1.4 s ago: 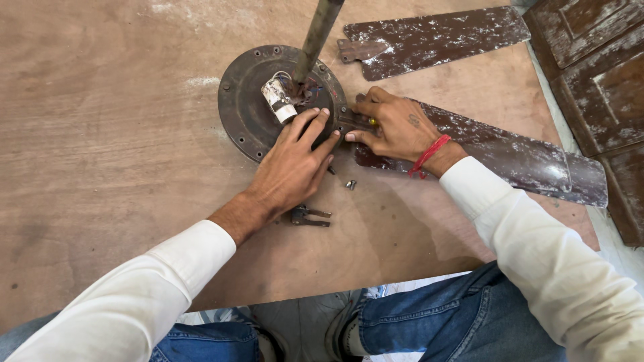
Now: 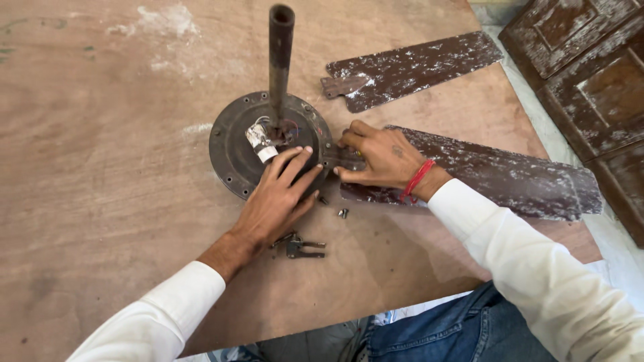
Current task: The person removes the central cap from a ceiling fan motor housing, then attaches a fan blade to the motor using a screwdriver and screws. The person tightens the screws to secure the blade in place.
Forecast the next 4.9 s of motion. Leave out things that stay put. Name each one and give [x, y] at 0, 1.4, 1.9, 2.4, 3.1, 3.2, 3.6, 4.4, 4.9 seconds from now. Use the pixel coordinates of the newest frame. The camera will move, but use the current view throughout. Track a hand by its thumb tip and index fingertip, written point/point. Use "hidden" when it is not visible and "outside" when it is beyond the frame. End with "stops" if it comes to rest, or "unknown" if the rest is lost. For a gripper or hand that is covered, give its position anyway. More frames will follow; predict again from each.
yellow-handled screwdriver: [358, 153] hidden [369, 147] [355, 158] [353, 162] [352, 162] [352, 165] [350, 159] [374, 140]
brown paint-speckled fan blade: [465, 177] [459, 177] [449, 178] stops
right hand: [340, 172]/[345, 146] [336, 175]/[344, 144] [347, 152]/[342, 136] [337, 164]/[329, 152] [338, 167]/[325, 157] [337, 167]/[325, 157] [336, 168]/[325, 159] [325, 169]/[329, 157] [361, 121]/[340, 111]

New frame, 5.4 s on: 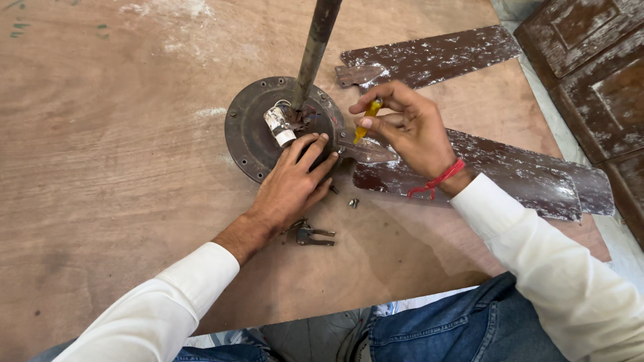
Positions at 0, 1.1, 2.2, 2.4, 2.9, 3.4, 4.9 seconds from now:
yellow-handled screwdriver: [365, 123] [359, 128] [353, 130] stops
right hand: [365, 121]/[363, 100] [363, 130]/[356, 114] [358, 124]/[365, 105] [360, 125]/[363, 106] [358, 124]/[361, 109] [359, 120]/[363, 106] [360, 118]/[366, 109]

